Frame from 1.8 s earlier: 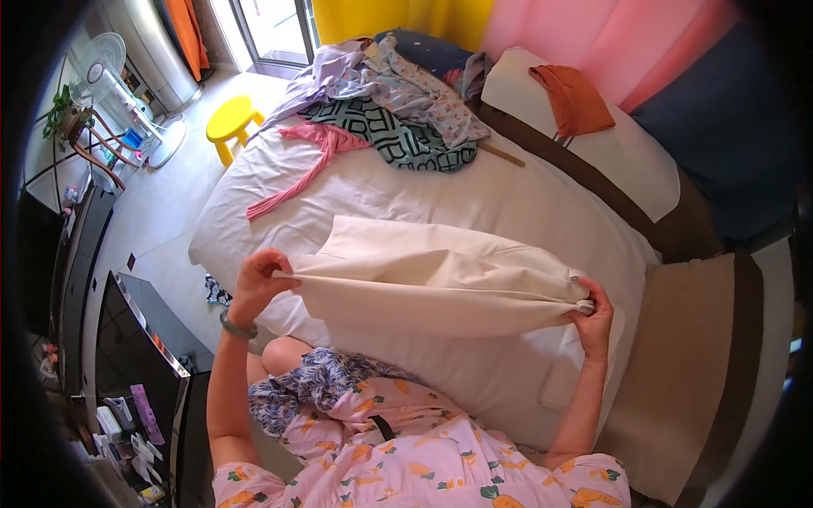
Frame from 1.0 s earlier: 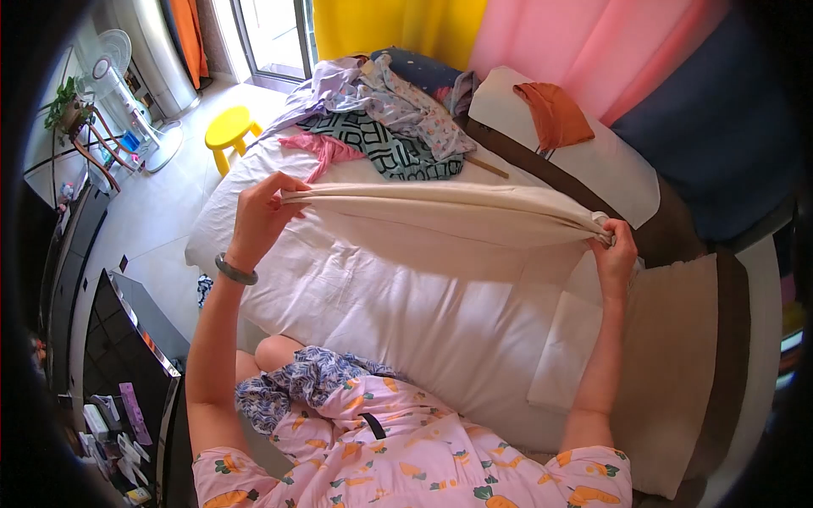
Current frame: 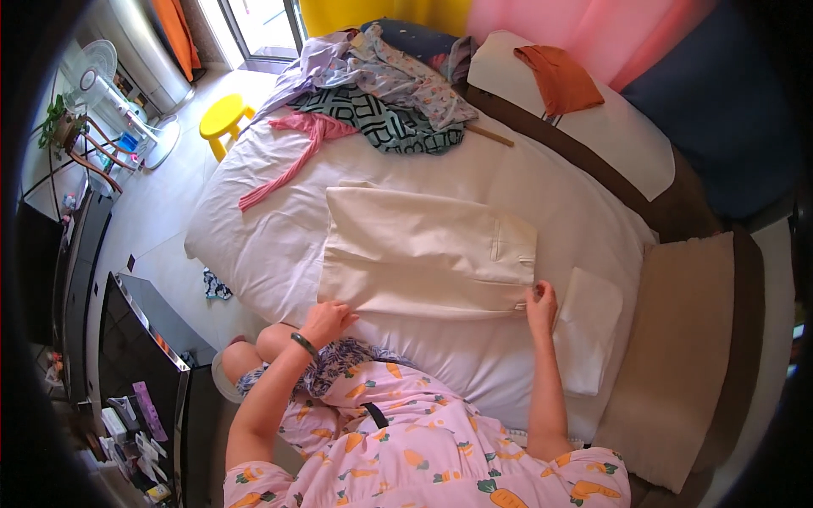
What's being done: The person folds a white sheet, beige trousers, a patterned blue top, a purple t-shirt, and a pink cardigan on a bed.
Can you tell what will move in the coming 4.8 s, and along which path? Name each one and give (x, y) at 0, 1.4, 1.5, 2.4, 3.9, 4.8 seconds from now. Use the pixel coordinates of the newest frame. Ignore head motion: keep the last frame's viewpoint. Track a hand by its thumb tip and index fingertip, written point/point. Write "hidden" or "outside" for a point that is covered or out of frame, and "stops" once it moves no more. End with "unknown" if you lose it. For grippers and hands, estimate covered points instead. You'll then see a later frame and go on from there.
left hand: (353, 314)/(349, 314) (323, 190)/(321, 185) (330, 195)/(326, 183) (336, 289)/(322, 270) (348, 214)/(331, 184) (353, 220)/(346, 196)
right hand: (530, 287)/(540, 282) (534, 228)/(541, 219) (533, 232)/(544, 221) (431, 200)/(439, 194) (428, 219)/(444, 193) (426, 214)/(446, 194)

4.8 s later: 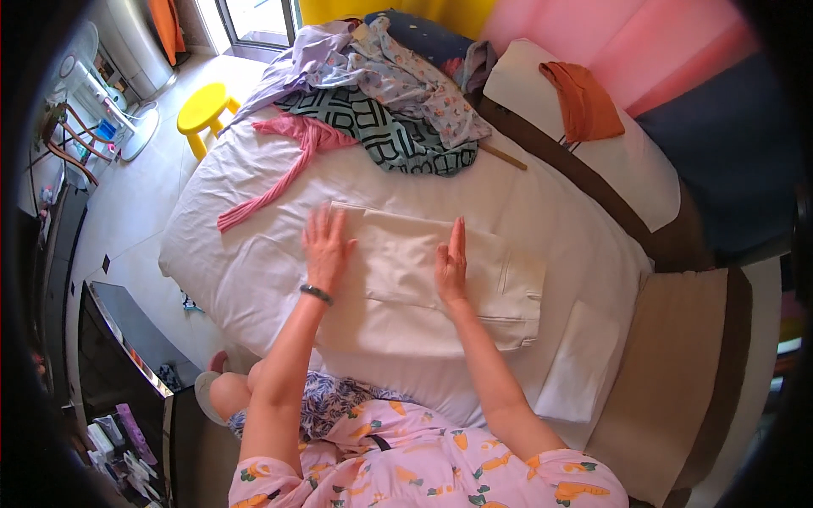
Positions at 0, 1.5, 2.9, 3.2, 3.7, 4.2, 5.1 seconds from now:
beige trousers: (426, 283) (480, 290) (559, 253) stops
light blue patterned top: (426, 89) (426, 89) (426, 89) (416, 85) (354, 320) (423, 481) (398, 362)
left hand: (353, 244)/(345, 218) (415, 366)/(423, 356) (372, 385)/(379, 372) (358, 380)/(362, 366) (335, 323)/(368, 303) (274, 391)/(278, 378) (330, 324)/(320, 307)
right hand: (437, 245)/(459, 222) (519, 299)/(530, 293) (444, 160)/(450, 152) (514, 133)/(504, 136) (470, 424)/(450, 421) (631, 404)/(621, 397) (446, 292)/(451, 272)

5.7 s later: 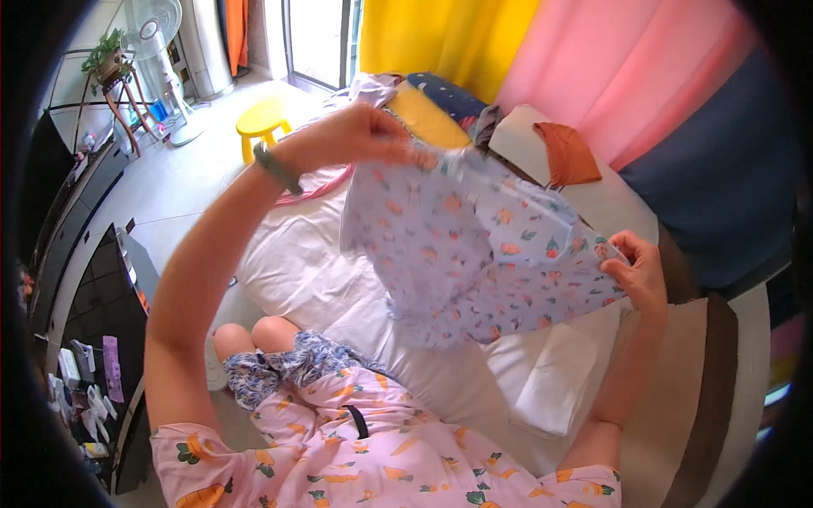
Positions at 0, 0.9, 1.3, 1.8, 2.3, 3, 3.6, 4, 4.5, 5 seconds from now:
light blue patterned top: (476, 251) (597, 217) (414, 247) (378, 266) (375, 263) (381, 256) (385, 247) (384, 263) (382, 262) (372, 260)
left hand: (406, 163)/(406, 162) (512, 68)/(525, 63) (348, 172)/(354, 177) (300, 205)/(306, 208) (287, 312)/(298, 305) (291, 291)/(291, 295) (287, 263)/(282, 272) (287, 285)/(280, 288) (287, 288)/(283, 286) (292, 288)/(288, 287)
right hand: (602, 257)/(613, 254) (684, 279)/(684, 271) (375, 326)/(380, 314) (283, 329)/(285, 315) (423, 359)/(431, 343) (478, 313)/(476, 317) (475, 284)/(480, 299) (473, 298)/(480, 296) (360, 318)/(359, 308) (362, 228)/(369, 230)

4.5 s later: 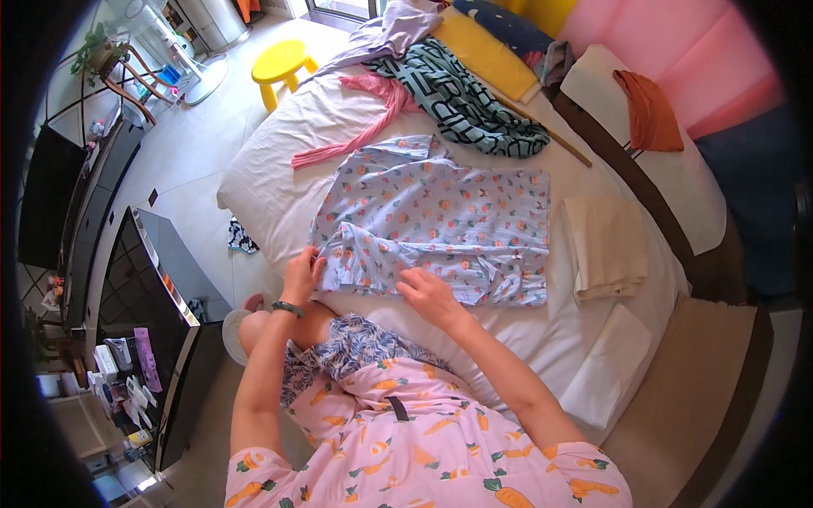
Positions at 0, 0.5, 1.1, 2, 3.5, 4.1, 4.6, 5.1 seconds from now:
light blue patterned top: (434, 231) (426, 229) (427, 231) (438, 230) (429, 255) (427, 255) (421, 256) (400, 252)
left hand: (321, 260)/(316, 257) (326, 261)/(321, 259) (330, 275)/(336, 258) (381, 125)/(382, 127) (353, 241)/(357, 233) (472, 268)/(481, 238) (474, 272)/(476, 246) (398, 278)/(398, 264)
right hand: (407, 297)/(406, 287) (409, 187)/(417, 187) (444, 269)/(444, 263) (537, 198)/(535, 191) (431, 245)/(434, 241) (533, 254)/(537, 263) (513, 246)/(522, 233) (505, 267)/(506, 263)

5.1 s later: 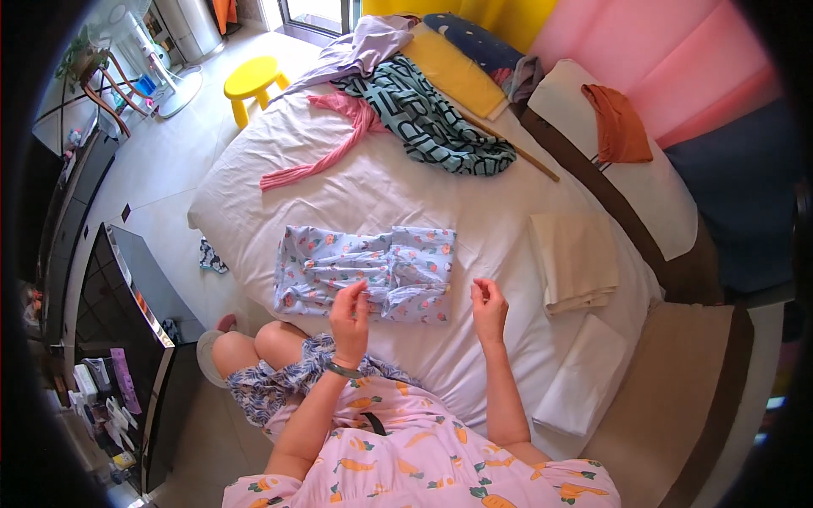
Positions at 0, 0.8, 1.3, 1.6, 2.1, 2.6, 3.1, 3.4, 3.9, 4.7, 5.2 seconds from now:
light blue patterned top: (368, 273) (367, 274) (369, 272) (368, 272) (329, 269) (327, 268) (319, 251) (406, 253) (414, 277) (409, 275) (400, 272)
left hand: (367, 299)/(366, 284) (401, 280)/(410, 271) (424, 305)/(425, 276) (420, 292)/(408, 259) (383, 282)/(374, 257) (292, 280)/(290, 260) (295, 269)/(304, 262) (342, 238)/(380, 239) (378, 313)/(379, 312) (377, 269)/(380, 280) (370, 275)/(371, 276)
right hand: (473, 285)/(474, 280) (426, 295)/(430, 285) (438, 271)/(462, 254) (444, 268)/(450, 265) (393, 249)/(399, 243) (368, 259)/(376, 259) (332, 278)/(339, 259) (403, 295)/(396, 280) (476, 301)/(474, 295) (441, 265)/(440, 268) (541, 263)/(531, 255)

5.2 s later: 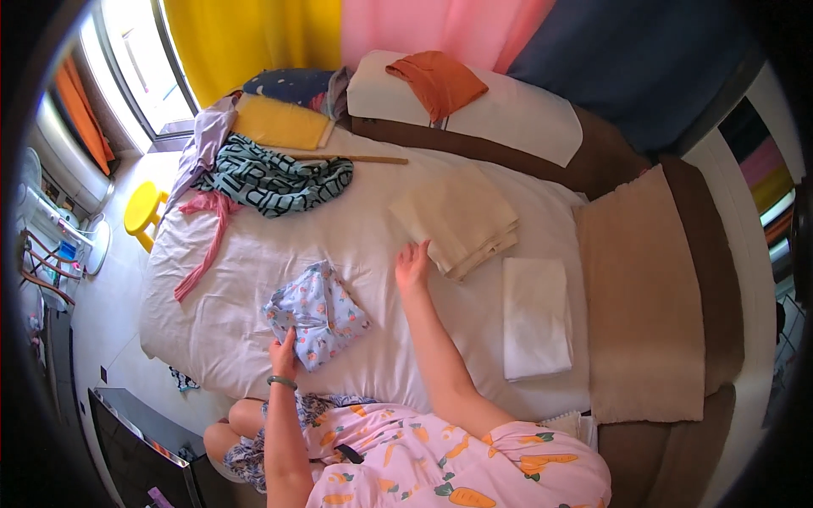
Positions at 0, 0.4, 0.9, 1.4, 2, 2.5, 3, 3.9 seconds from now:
beige trousers: (457, 220) (479, 209) (527, 186) (507, 201) stops
light blue patterned top: (316, 314) (316, 314) (323, 314) (320, 312) (435, 207) (430, 214) stops
teal and black patterned garment: (271, 177) (271, 177) (271, 177) (271, 177) (271, 177) (283, 167) (224, 293) (276, 456)
left hand: (291, 329)/(294, 329) (290, 330)/(293, 330) (295, 331)/(298, 331) (299, 328)/(303, 327) (316, 299)/(322, 283) (274, 368)/(278, 357) (327, 380)/(315, 353) (148, 486)/(139, 476)
right hand: (429, 241)/(421, 239) (485, 211)/(485, 206) (503, 180)/(500, 180) (340, 299)/(346, 303) (449, 220)/(452, 215) (330, 206)/(325, 195) (342, 387)/(343, 369) (440, 359)/(419, 321)

